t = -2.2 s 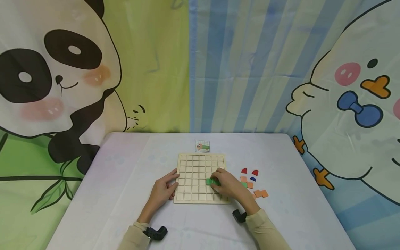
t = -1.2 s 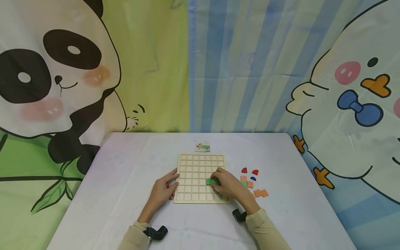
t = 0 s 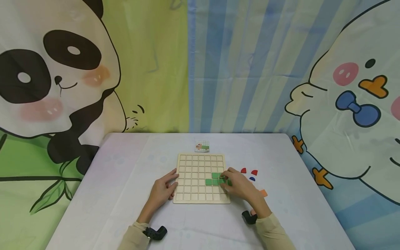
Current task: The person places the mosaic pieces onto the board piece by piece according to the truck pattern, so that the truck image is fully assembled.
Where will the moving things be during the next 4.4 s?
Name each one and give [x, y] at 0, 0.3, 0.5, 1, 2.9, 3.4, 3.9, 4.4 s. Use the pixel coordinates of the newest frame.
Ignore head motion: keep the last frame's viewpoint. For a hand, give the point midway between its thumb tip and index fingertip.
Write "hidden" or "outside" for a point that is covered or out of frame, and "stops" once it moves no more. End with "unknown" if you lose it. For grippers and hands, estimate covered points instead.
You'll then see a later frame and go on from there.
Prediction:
green square mosaic tile: hidden [231, 182] [231, 182] [231, 183] [216, 177] [210, 176] stops
right hand: [219, 183] [226, 183] [228, 184] [229, 185] [214, 180] [208, 178] stops

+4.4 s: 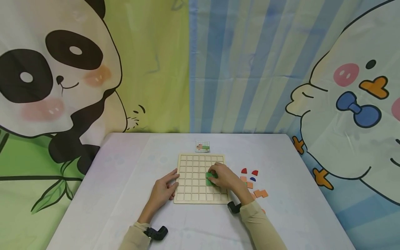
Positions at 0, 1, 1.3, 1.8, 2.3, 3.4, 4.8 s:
right hand: [206, 177] [206, 177] [207, 177] [218, 182] [237, 190] [246, 197] [246, 197]

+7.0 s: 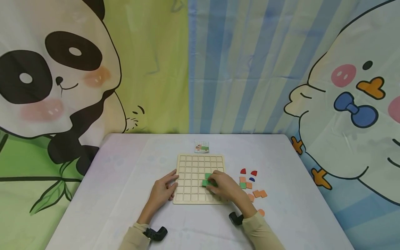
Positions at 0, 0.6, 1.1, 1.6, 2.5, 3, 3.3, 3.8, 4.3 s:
right hand: [206, 186] [202, 185] [201, 185] [201, 185] [227, 187] [242, 190] stops

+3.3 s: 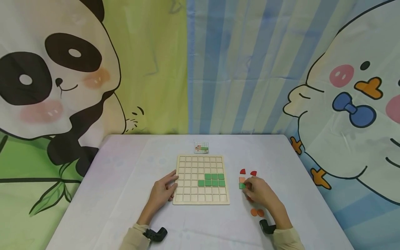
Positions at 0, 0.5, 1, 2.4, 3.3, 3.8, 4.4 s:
green square mosaic tile: [242, 186] [241, 187] [242, 187] [232, 182] [218, 177] [212, 176] [207, 177]
right hand: [243, 191] [243, 192] [243, 192] [233, 184] [219, 180] [213, 179] [207, 179]

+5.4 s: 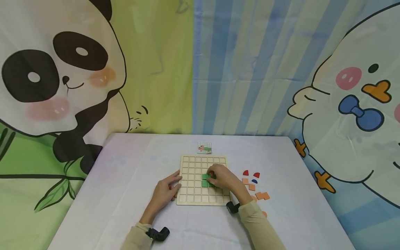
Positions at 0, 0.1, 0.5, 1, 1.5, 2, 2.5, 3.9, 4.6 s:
right hand: [205, 179] [205, 179] [204, 178] [204, 178] [207, 179] [223, 183] [241, 185] [247, 185] [240, 183]

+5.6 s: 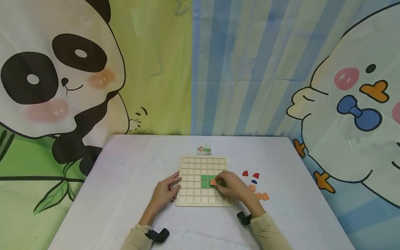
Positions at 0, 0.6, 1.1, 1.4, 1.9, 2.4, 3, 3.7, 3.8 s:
orange square mosaic tile: [213, 183] [202, 184] [198, 184] stops
right hand: [213, 185] [202, 186] [198, 186] [198, 186] [198, 186] [207, 187] [236, 188] [253, 192] [253, 192]

